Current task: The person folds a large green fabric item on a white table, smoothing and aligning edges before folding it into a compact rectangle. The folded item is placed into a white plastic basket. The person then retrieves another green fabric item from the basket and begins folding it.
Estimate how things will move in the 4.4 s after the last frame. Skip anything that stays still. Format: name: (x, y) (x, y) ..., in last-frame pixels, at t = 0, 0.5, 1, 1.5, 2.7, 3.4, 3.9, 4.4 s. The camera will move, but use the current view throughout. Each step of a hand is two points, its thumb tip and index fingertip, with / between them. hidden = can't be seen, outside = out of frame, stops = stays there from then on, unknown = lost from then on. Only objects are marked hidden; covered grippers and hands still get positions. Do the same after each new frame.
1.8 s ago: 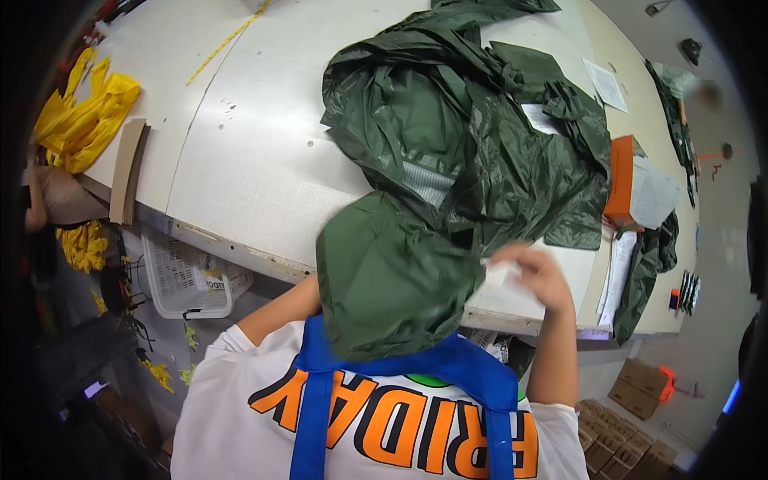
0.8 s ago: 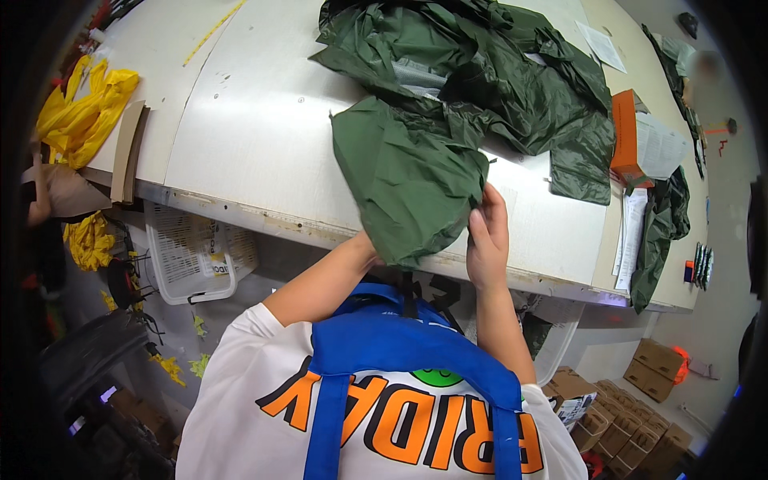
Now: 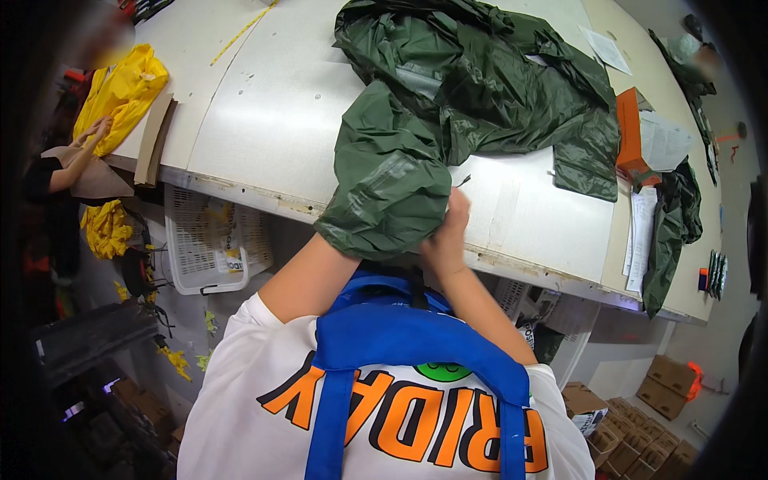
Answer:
dark green hooded rain jacket: (456, 102) (462, 121) (470, 131) (465, 138) (479, 139) (478, 131) (474, 120) (477, 111)
left hand: (410, 169)/(414, 134) (338, 217)/(344, 199) (352, 189)/(338, 191) (344, 175)/(331, 156) (421, 210)/(440, 173) (429, 203)/(435, 178) (424, 242)/(432, 232) (444, 210)/(440, 199)
right hand: (422, 222)/(447, 188) (519, 248)/(522, 239) (436, 249)/(450, 212) (434, 229)/(439, 209) (422, 233)/(431, 205) (453, 220)/(468, 220) (475, 180)/(490, 174) (445, 219)/(450, 208)

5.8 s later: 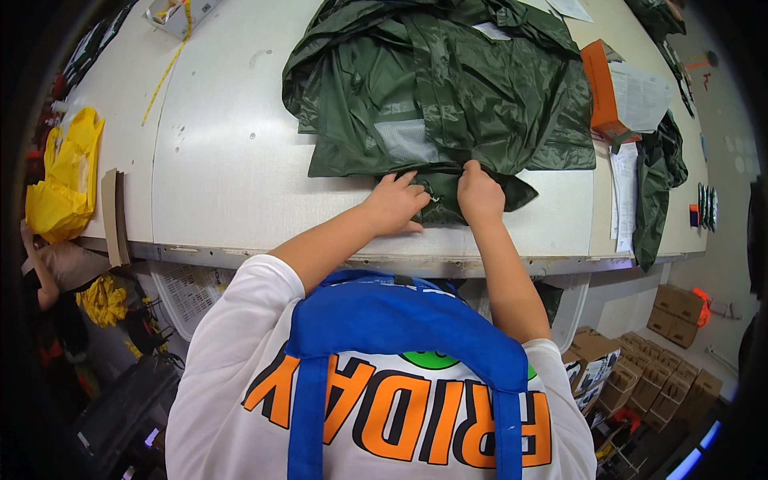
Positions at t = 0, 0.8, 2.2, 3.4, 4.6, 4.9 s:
dark green hooded rain jacket: (434, 106) (433, 99) (430, 118) (427, 121) (430, 131) (432, 130)
left hand: (420, 226)/(419, 202) (398, 188)/(406, 175) (446, 228)/(439, 220) (436, 228)/(430, 225) (407, 211)/(415, 186) (435, 202)/(443, 182)
right hand: (467, 176)/(470, 170) (451, 198)/(457, 189) (461, 226)/(464, 217) (463, 224)/(462, 216) (454, 259)/(453, 251) (465, 221)/(473, 195)

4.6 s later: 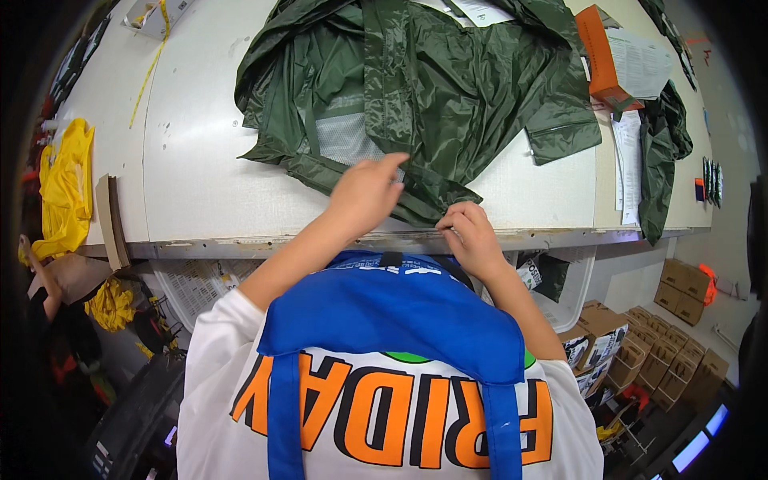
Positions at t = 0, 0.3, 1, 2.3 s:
left hand: (391, 186)/(399, 159) (421, 174)/(429, 153) (422, 151)/(411, 116) (352, 127)/(331, 100)
right hand: (446, 235)/(444, 226) (455, 193)/(461, 165) (467, 193)/(476, 160) (453, 251)/(443, 239)

